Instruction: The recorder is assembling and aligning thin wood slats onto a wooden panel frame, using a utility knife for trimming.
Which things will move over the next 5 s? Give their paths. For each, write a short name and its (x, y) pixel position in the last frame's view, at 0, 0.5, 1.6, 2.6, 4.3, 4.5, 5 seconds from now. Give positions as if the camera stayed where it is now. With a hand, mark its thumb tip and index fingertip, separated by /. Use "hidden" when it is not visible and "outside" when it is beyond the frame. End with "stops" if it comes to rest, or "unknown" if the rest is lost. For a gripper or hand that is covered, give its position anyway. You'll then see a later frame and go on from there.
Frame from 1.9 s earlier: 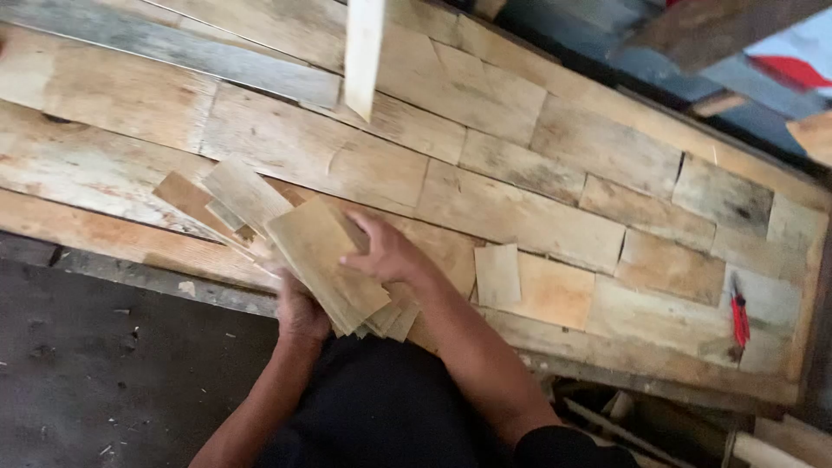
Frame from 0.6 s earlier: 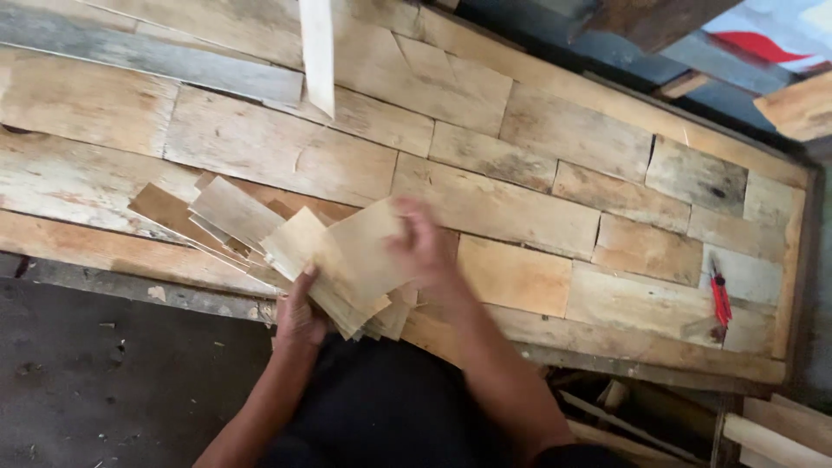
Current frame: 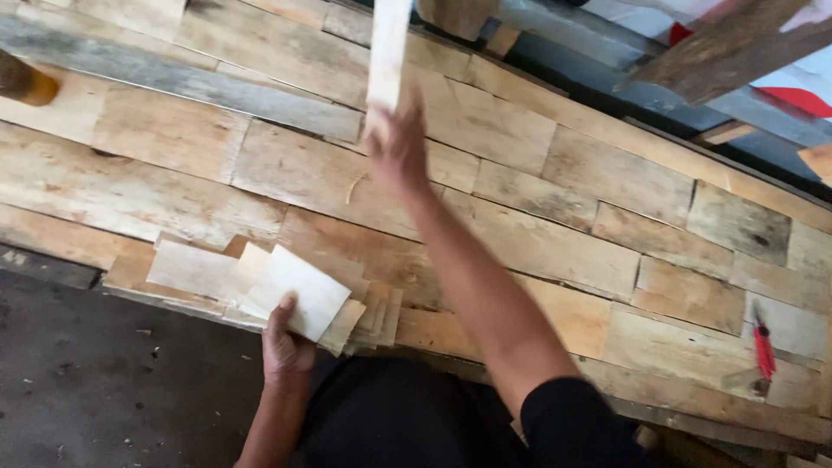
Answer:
stack of wood veneer offcuts: (254, 289) (201, 301) (259, 329) (226, 372) (206, 327) (211, 272) (320, 234)
small pale veneer rectangle: (299, 291) (233, 300) hidden (233, 347) (198, 318) (205, 283) hidden
long pale veneer strip: (390, 52) (424, 67) (279, 306) (213, 380) (159, 339) (178, 303) (312, 321)
long gray veneer strip: (169, 75) (169, 75) (169, 75) (169, 75) outside outside (551, 153)
left hand: (289, 302)/(289, 281) (222, 310)/(234, 287) (298, 322)/(290, 319) (225, 390)/(232, 364) (183, 351)/(178, 329) (185, 312)/(197, 276) (267, 297)/(280, 287)
right hand: (370, 134)/(369, 102) (446, 79)/(445, 61) (381, 267)/(382, 251) (429, 151)/(426, 155) (365, 89)/(369, 47) (468, 170)/(494, 136) (517, 384)/(537, 372)

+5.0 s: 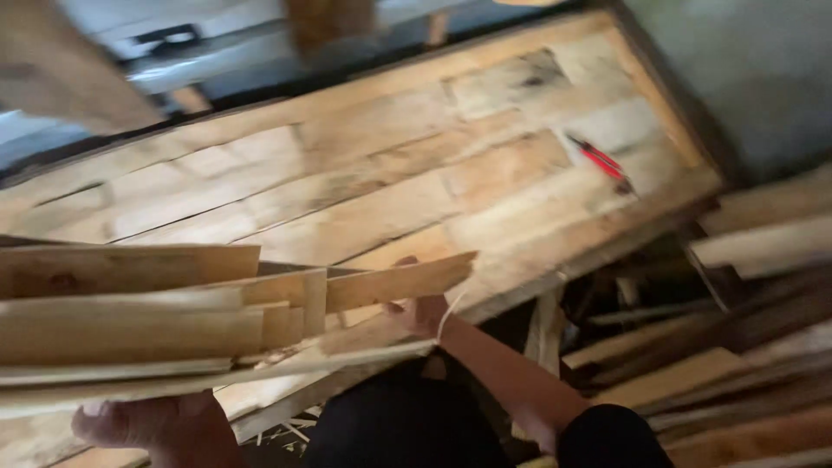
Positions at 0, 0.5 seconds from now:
stack of wood veneer offcuts: (169, 319) (336, 269)
long pale veneer strip: (182, 385) (323, 333)
long gray veneer strip: (106, 152) (361, 119)
left hand: (154, 393)/(171, 378) (272, 409)/(288, 385)
right hand: (387, 303)/(393, 283) (506, 339)/(504, 326)

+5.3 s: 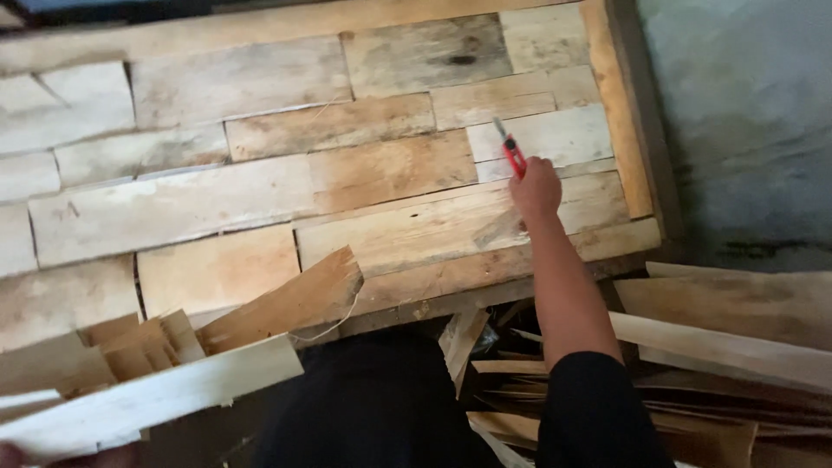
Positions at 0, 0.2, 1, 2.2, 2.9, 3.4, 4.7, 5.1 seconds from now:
stack of wood veneer offcuts: hidden (109, 395) outside outside outside outside (195, 331) (235, 329)
small pale veneer rectangle: hidden (18, 424) outside outside outside outside hidden (280, 354)
long pale veneer strip: hidden (127, 431) outside outside outside outside (152, 297) (189, 319)
small translucent tape scrap: (498, 230) (498, 230) (428, 214) (66, 329) hidden hidden hidden hidden
right hand: (514, 177)/(528, 170) (523, 171)/(527, 156) (436, 230)/(436, 222) (32, 340)/(40, 330) (56, 359)/(56, 355) outside (188, 431)/(274, 319) (253, 419)/(324, 319)

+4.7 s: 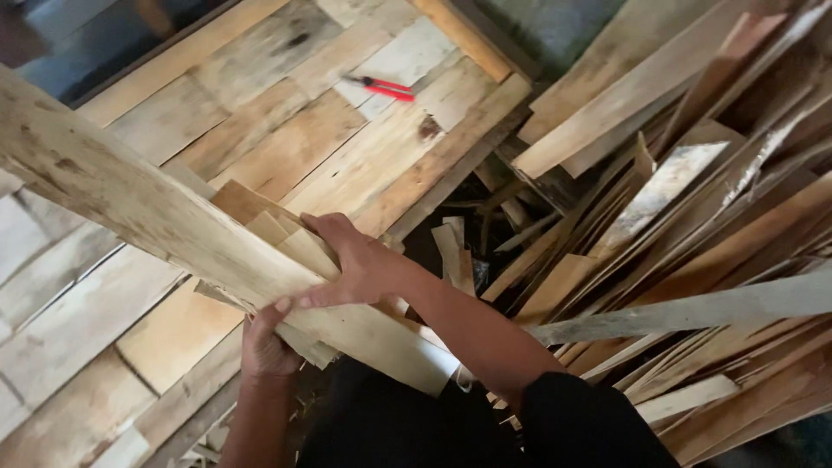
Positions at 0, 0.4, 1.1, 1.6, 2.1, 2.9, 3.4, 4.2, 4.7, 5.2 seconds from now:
stack of wood veneer offcuts: (260, 260) (291, 227) (332, 212) (365, 182) (385, 174) (482, 135) (568, 16) (627, 24) (633, 9) (612, 29)
small pale veneer rectangle: hidden (330, 246) (337, 229) (374, 208) (385, 202) (474, 160) hidden hidden hidden hidden
long pale veneer strip: (214, 247) (259, 230) (313, 214) (351, 176) (376, 179) (485, 142) outside (637, 19) (637, 9) (637, 8)
long tan veneer slat: (624, 91) (624, 91) (646, 103) (629, 111) (624, 67) outside outside outside (831, 90) (831, 90)
left hand: (283, 305)/(286, 271) (306, 280)/(289, 248) (320, 250)/(306, 215) (357, 224)/(342, 195) (372, 216)/(358, 187) (460, 192)/(464, 169) (553, 73)/(539, 16) (622, 36)/(616, 9) (630, 24)/(608, 7) (611, 54)/outside
right hand: (304, 303)/(310, 213) (342, 275)/(344, 181) (553, 149)/(627, 133) (577, 155)/(597, 152) (548, 170)/(551, 155) (797, 254)/(818, 250) (805, 232)/outside (695, 251)/(717, 248) (584, 167)/(591, 157) (545, 100)/(619, 91)

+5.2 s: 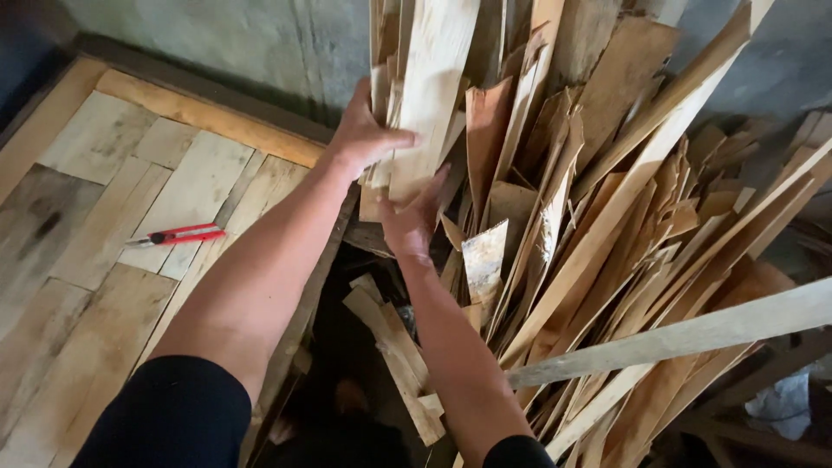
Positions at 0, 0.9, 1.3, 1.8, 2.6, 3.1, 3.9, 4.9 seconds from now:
stack of wood veneer offcuts: (416, 104) (412, 115) (420, 117) (432, 129) (426, 138) (426, 131) (442, 186) hidden
long pale veneer strip: (433, 78) (441, 96) (443, 98) (437, 105) (448, 126) (453, 118) (477, 177) hidden
red utility knife: (179, 235) (179, 235) (179, 235) (179, 235) (179, 235) (179, 235) (179, 235) outside
left hand: (422, 141)/(379, 72) (369, 129)/(341, 102) (399, 127)/(351, 66) (438, 166)/(380, 95) (431, 179)/(364, 97) (424, 156)/(362, 79) outside outside
right hand: (374, 196)/(450, 166) (377, 227)/(444, 205) (383, 227)/(454, 209) (398, 227)/(452, 213) (367, 250)/(443, 218) (380, 254)/(447, 224) (233, 293)/(226, 271) (68, 465)/(45, 445)

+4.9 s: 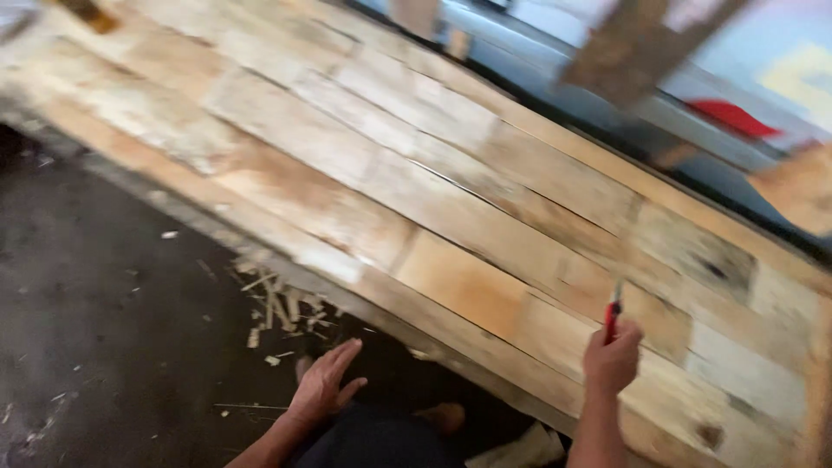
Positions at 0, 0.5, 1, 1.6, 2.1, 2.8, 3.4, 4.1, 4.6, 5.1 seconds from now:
red utility knife: (612, 316) (325, 205) (337, 166) (337, 158) (98, 17) (135, 19) stops
white plastic bag: (13, 16) (13, 16) (13, 16) (13, 16) (13, 16) (73, 3) (91, 28) (101, 52) (94, 46) (89, 21)
yellow cylindrical container: (88, 13) (88, 13) (88, 13) (88, 13) (88, 13) outside outside (302, 2) outside outside
left hand: (362, 379)/(353, 337) (247, 389)/(237, 373) (197, 286)/(189, 272) (164, 127)/(165, 119) (76, 21)/(56, 2) (73, 14)/outside (72, 30)/(33, 12) (77, 44)/(50, 45) (72, 33)/(44, 20) (58, 12)/(48, 10)
right hand: (602, 329)/(625, 324) (387, 241)/(394, 226) (386, 211)/(388, 200) (362, 191)/(366, 190) (151, 65)/(154, 55) (131, 2)/outside (172, 6)/outside (322, 41)/(349, 41) (305, 51)/(328, 58) (108, 18)/(139, 21)

